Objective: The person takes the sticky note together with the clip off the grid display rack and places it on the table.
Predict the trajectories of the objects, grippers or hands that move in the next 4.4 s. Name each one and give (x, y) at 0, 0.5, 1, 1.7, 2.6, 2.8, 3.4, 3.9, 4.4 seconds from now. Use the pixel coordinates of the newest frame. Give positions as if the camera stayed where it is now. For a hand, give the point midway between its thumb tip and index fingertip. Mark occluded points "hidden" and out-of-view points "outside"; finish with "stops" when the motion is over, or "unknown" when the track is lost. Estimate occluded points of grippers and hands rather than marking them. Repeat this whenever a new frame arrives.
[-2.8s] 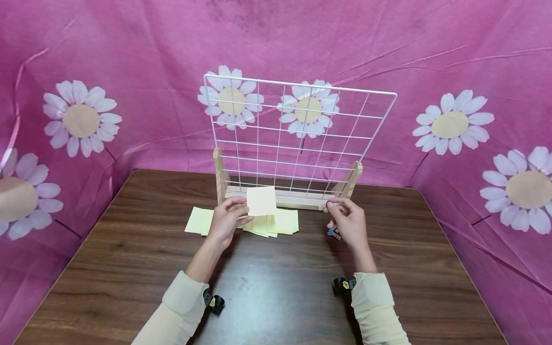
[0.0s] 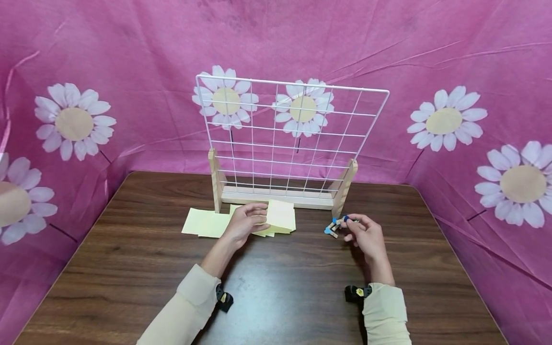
yellow sticky note: (280, 214) (284, 216) (286, 218) (287, 220) stops
small wooden clip with dark blue decoration: (348, 218) (347, 220) (346, 221) (344, 222) (344, 222) (344, 223) (343, 224) (341, 223) (335, 221)
left hand: (272, 215) (276, 216) (279, 217) (280, 220) (281, 222) (281, 222) (280, 222) (278, 219) (270, 217)
right hand: (356, 220) (355, 221) (353, 222) (353, 223) (352, 225) (352, 224) (352, 223) (351, 220) (344, 213)

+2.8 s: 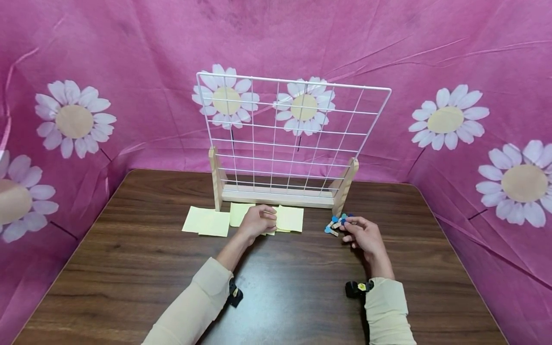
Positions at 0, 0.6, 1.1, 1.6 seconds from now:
left hand: (282, 221) (281, 220) (278, 217) (271, 216)
right hand: (353, 223) (353, 222) (351, 219) (344, 211)

